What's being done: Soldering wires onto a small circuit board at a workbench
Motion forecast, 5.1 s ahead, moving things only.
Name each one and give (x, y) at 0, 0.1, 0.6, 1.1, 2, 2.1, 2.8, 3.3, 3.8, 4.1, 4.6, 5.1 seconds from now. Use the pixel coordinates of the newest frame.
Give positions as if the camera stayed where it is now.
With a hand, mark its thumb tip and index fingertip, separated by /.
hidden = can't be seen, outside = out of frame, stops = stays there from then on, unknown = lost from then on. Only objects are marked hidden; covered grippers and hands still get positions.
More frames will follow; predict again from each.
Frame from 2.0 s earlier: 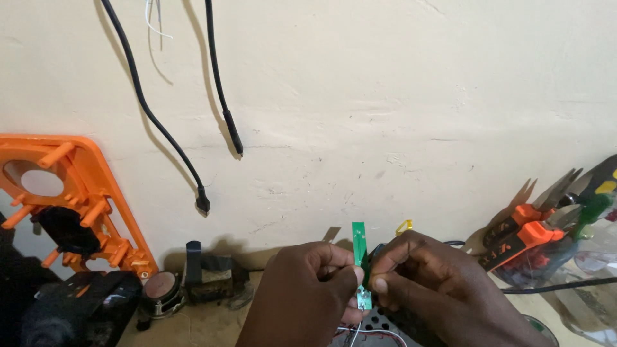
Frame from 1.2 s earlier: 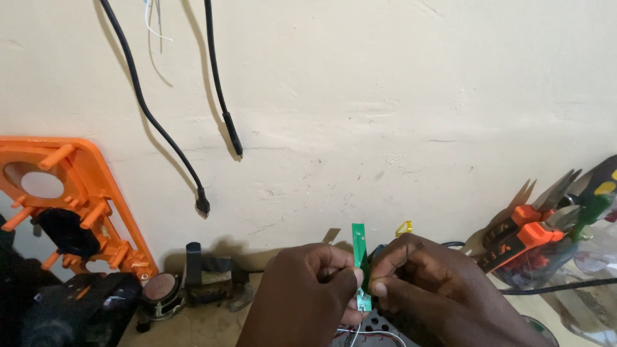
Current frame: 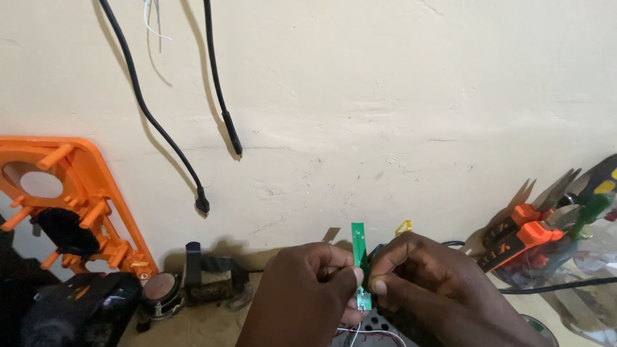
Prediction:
thin metal needle: (368, 293) (369, 293) (368, 293) (371, 291) (406, 257) (406, 258) (404, 269) (406, 276) stops
left hand: (355, 271)/(362, 284) (356, 271)/(358, 288) (356, 271)/(361, 285) (357, 270)/(363, 283) (352, 282)/(367, 276) (355, 268)/(373, 273) (360, 266)/(363, 283) (360, 269)/(364, 282) (353, 270)/(362, 284) (355, 273)/(364, 282) (354, 279)/(366, 285) (358, 278)/(369, 285)
right hand: (375, 281)/(375, 285) (375, 281)/(378, 284) (374, 280)/(378, 283) (377, 280)/(380, 284) (387, 277)/(392, 270) (385, 277)/(391, 270) (377, 285)/(382, 285) (378, 292)/(387, 293) (380, 285)/(393, 288) (381, 288)/(394, 288) stops

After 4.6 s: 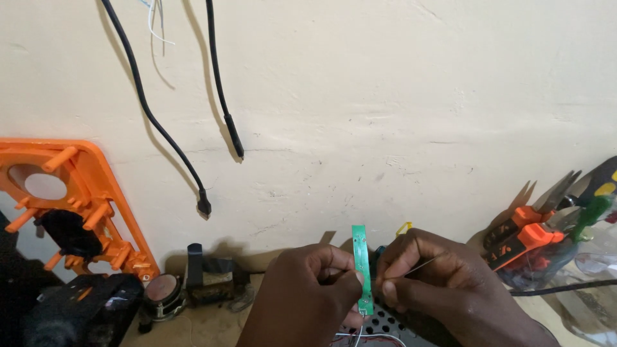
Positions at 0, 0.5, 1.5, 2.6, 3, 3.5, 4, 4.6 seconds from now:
right hand: (383, 288)/(398, 289) (383, 292)/(397, 291) (378, 294)/(392, 298) (378, 291)/(392, 295) (376, 295)/(388, 300) (375, 292)/(388, 298) (377, 291)/(388, 293) (376, 291)/(385, 292)

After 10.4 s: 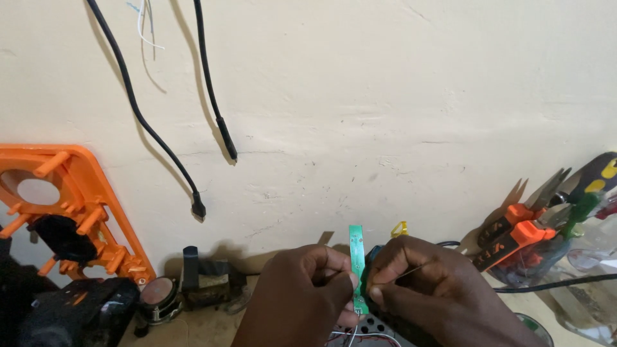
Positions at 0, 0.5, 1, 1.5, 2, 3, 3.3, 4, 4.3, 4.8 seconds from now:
thin metal needle: (402, 276) (402, 277) (402, 276) (402, 276) (402, 276) (402, 275) (402, 276) (404, 275) (424, 238) (416, 244)
right hand: (372, 290)/(379, 295) (370, 292)/(382, 298) (370, 291)/(382, 296) (371, 291)/(380, 295) (370, 293)/(380, 294) (372, 292)/(381, 295) (371, 292)/(382, 298) (373, 289)/(381, 295) (401, 240)/(409, 245) (393, 250)/(399, 256)

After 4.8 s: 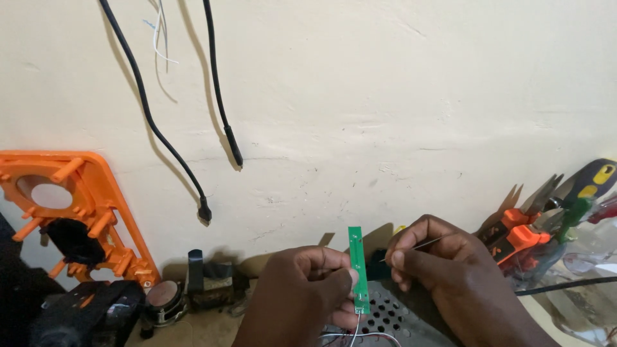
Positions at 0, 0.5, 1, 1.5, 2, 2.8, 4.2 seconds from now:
thin metal needle: (415, 248) (420, 252) (425, 256) (431, 261) (416, 269) (388, 261) (396, 280)
right hand: (393, 254)/(398, 259) (376, 288)/(356, 286) (387, 298)/(411, 287) (398, 255)/(378, 238) (382, 259)/(356, 245) (389, 265)/(381, 265) (373, 294)/(373, 302)

